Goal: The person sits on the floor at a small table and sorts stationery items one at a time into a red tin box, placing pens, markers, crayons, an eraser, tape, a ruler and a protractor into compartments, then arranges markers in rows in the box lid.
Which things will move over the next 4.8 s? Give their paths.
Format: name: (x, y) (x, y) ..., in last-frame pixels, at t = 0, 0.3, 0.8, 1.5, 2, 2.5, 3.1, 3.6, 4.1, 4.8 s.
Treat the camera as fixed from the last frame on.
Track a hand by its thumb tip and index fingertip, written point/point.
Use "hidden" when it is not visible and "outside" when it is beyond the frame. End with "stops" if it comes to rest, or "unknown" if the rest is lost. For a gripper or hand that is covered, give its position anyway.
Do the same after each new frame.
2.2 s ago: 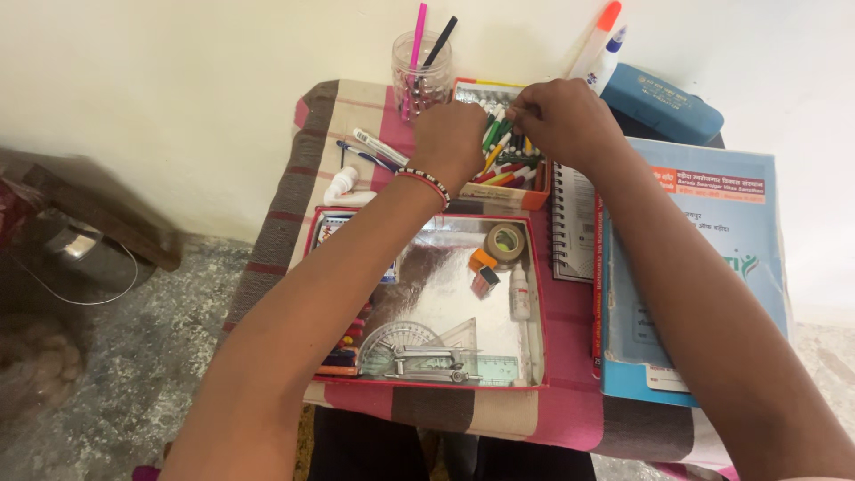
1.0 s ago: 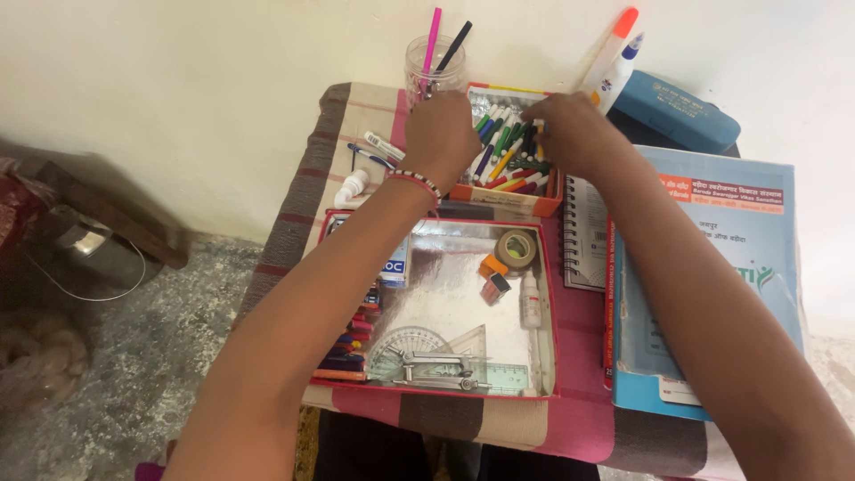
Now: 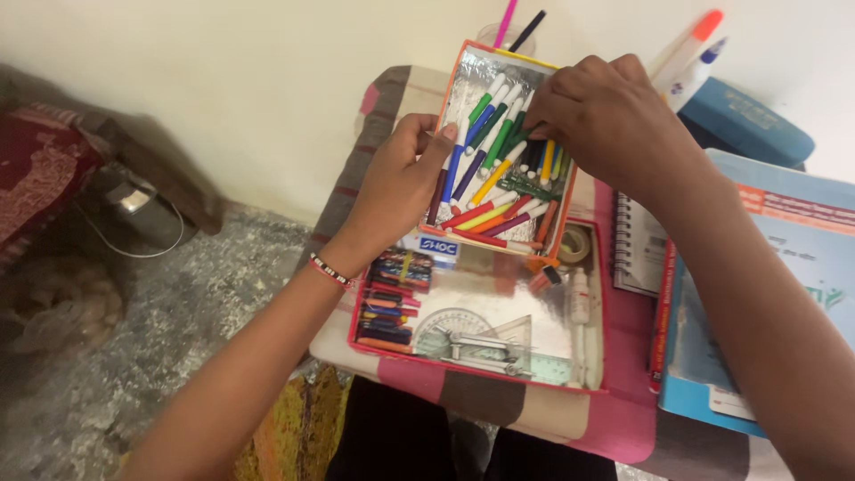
orange foil-lined box: (502, 150) (450, 124) (441, 131) (457, 145) (457, 144) (462, 152) (445, 129) (442, 129) (462, 141) (444, 125)
green crayon: (537, 132) (501, 124) (390, 310) stops
dark green wrapped crayon: (532, 183) (532, 183) (532, 183) (478, 177) (478, 170) (483, 181) (400, 297) stops
dark green wrapped crayon: (532, 192) (532, 192) (532, 192) (532, 192) (532, 192) (532, 192) (532, 192) (532, 192) (483, 178) (406, 289)
left hand: (448, 130)/(446, 135) (392, 114)/(404, 137) (390, 135)/(390, 127) (402, 145)/(403, 134) (404, 142)/(402, 128) (409, 144)/(409, 130) (388, 133)/(391, 129) (388, 132)/(390, 128) (404, 141)/(406, 129) (385, 131)/(392, 129)
right hand: (542, 129)/(538, 124) (527, 139)/(525, 117) (417, 326)/(408, 301) (502, 195)/(499, 187) (502, 177)/(505, 169) (484, 192)/(491, 167) (428, 310)/(413, 290) (439, 310)/(411, 291) (487, 186)/(482, 174) (423, 306)/(418, 280)

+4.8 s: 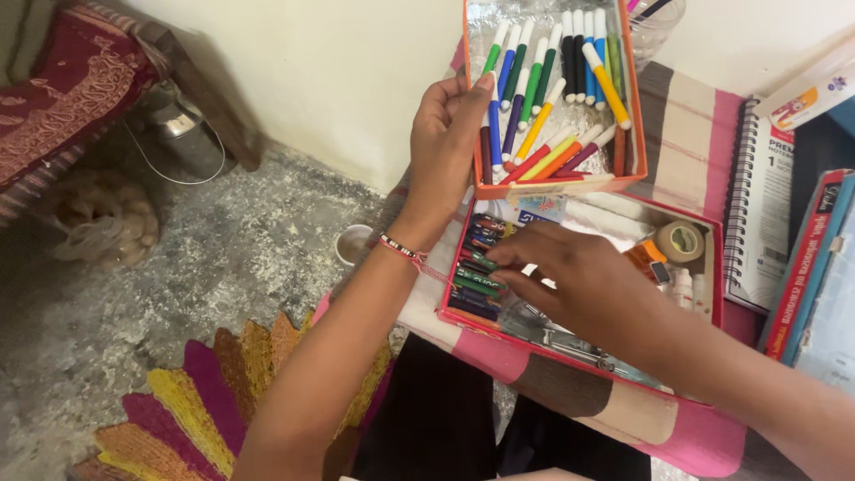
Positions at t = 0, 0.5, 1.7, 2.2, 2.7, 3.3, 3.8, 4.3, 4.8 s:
orange foil-lined box: (553, 87) (566, 88) (597, 105) (566, 88) (559, 85) (568, 90) (580, 103) (593, 106) (604, 130)
orange crayon: hidden hidden hidden (566, 135) (481, 260) stops
yellow marker: (607, 86) (607, 86) (607, 86) (607, 86) (607, 86) (607, 86) (547, 196) (665, 64) (595, 126)
left hand: (483, 85)/(484, 84) (498, 87)/(496, 84) (520, 97)/(516, 87) (486, 80)/(490, 86) (484, 78)/(484, 85) (496, 84)/(493, 82) (509, 93)/(503, 86) (507, 95)/(508, 80) (521, 104)/(527, 85)
right hand: (500, 283)/(496, 254) (546, 222)/(542, 207) (512, 199)/(529, 150) (553, 159)/(563, 127) (503, 279)/(501, 264) (614, 162)/(609, 142) (571, 215)/(568, 188) (670, 97)/(701, 56) (651, 141)/(620, 115)

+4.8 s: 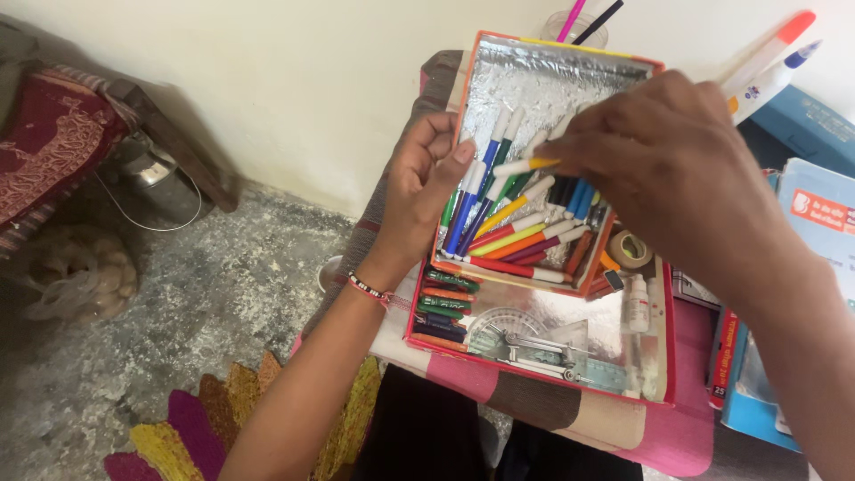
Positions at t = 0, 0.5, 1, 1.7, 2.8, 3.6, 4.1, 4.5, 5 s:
orange foil-lined box: (545, 163) (550, 186) (514, 149) (445, 105) (430, 100) (413, 99) (486, 187) (527, 190) (556, 211)
red stationery box: (542, 305) (542, 305) (542, 305) (542, 305) (599, 224) (634, 162) (650, 166) stops
yellow marker: (532, 164) (523, 166) (518, 146) (455, 127) (455, 127) (455, 127) (455, 127) hidden hidden
bunch of colored markers: (518, 203) (518, 203) (518, 203) (518, 203) (518, 203) (518, 203) (518, 203) (518, 203) (486, 203)
left hand: (468, 146)/(473, 127) (484, 160)/(487, 138) (434, 125)/(448, 126) (377, 106)/(393, 107) (361, 97)/(379, 106) (345, 98)/(356, 112) (425, 151)/(441, 154) (452, 137)/(452, 128) (550, 210)/(532, 215)
right hand: (581, 173)/(550, 154) (558, 187)/(530, 144) (578, 145)/(556, 125) (673, 244)/(687, 231) (678, 163)/(690, 150) (668, 92)/(693, 75) (643, 102)/(665, 77) (595, 134)/(580, 147) (573, 287)/(620, 228)

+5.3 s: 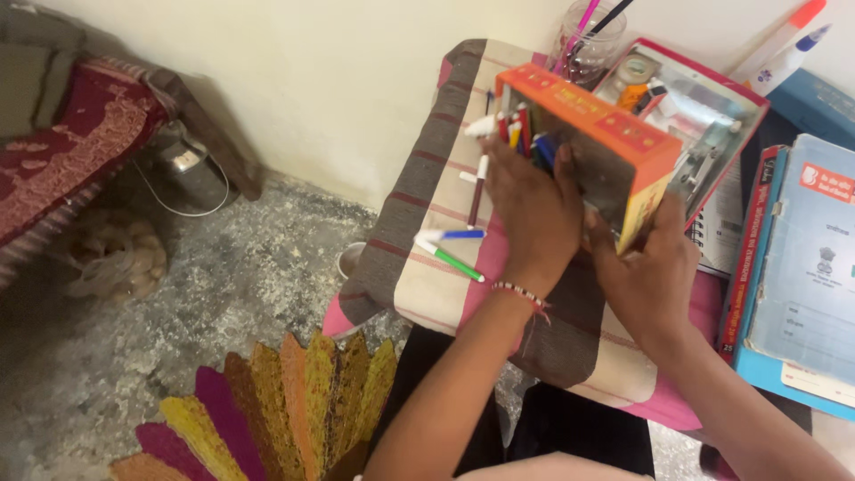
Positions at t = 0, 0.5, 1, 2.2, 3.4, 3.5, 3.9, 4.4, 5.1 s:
orange foil-lined box: (588, 154) (555, 176) (571, 182) (589, 308) stops
bunch of colored markers: (524, 147) (503, 205) (517, 217) (546, 219) stops
blue marker: (452, 234) (452, 234) (452, 234) (465, 240) (654, 250) (651, 253) (617, 276) (597, 273) (597, 262)
left hand: (565, 152)/(493, 138) (582, 266)/(498, 202) (580, 267)/(502, 196) (446, 251)/(451, 227) (569, 230)/(566, 209) (561, 229)/(560, 213) (529, 230)/(526, 223) (528, 240)/(527, 233) (528, 226)/(533, 226)
right hand: (587, 220)/(642, 202) (578, 234)/(628, 202) (606, 227)/(642, 210) (689, 343)/(673, 306) (644, 251)/(645, 222) (646, 255)/(645, 243) (620, 272)/(630, 259) (621, 280)/(610, 270) (638, 275)/(637, 264)

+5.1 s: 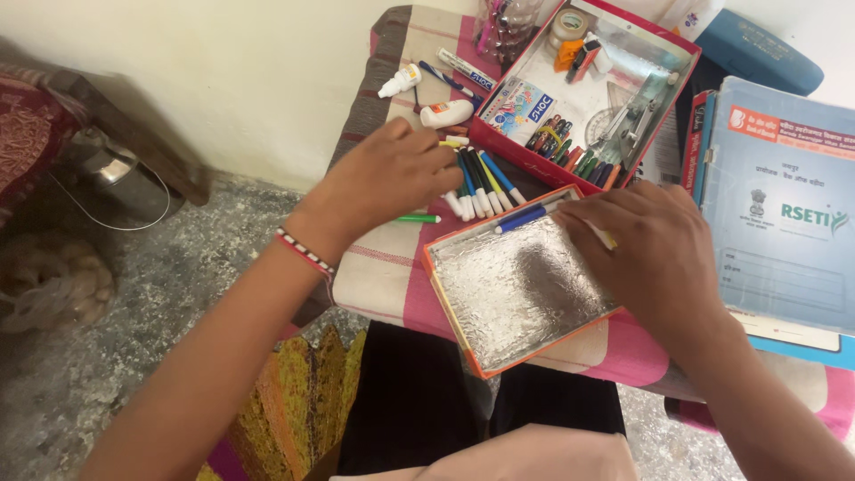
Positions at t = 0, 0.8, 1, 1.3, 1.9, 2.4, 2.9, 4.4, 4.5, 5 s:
blue marker: (450, 198) (531, 226) stops
dark green marker: (456, 184) (456, 184) (461, 180) (457, 159) (498, 209) (561, 230) (528, 239) (537, 235) stops
light green marker: (414, 218) hidden hidden hidden hidden (410, 222) (435, 224) hidden hidden (417, 242)
left hand: (434, 181)/(438, 179) (460, 185)/(442, 189) (470, 202)/(446, 205) (463, 181)/(443, 184) (509, 203)/(504, 191) (428, 220)/(432, 197) (430, 239)/(433, 219) (481, 202)/(482, 201) (474, 209)/(478, 206) (475, 208)/(471, 204)
right hand: (568, 225)/(566, 212) (571, 232)/(557, 218) (562, 234)/(555, 215) (568, 225)/(552, 212) (559, 250)/(564, 230) (570, 239)/(561, 222) (553, 244)/(545, 230) (599, 204)/(606, 192) (598, 204)/(604, 190) (614, 205)/(614, 198)

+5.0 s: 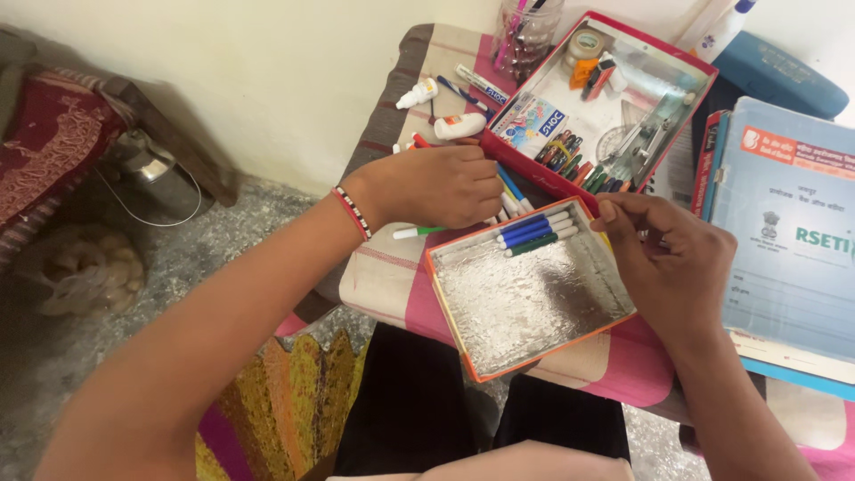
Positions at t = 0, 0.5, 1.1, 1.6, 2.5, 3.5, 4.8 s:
dark green marker: hidden (549, 216) (533, 240) (531, 246) stops
light green marker: (419, 231) (419, 231) (426, 211) (449, 220) stops
light blue marker: hidden hidden (471, 184) (471, 184) (489, 213) (526, 248) (533, 256)
left hand: (474, 206)/(470, 202) (569, 231)/(558, 190) (433, 215)/(423, 200) (456, 204)/(465, 197) (477, 206)/(483, 205) (432, 174)/(436, 159) (515, 204)/(508, 196)
right hand: (608, 206)/(609, 199) (581, 227)/(578, 204) (575, 247)/(565, 220) (554, 221)/(560, 208) (552, 244)/(549, 230) (562, 255)/(553, 240) (577, 252)/(567, 239)

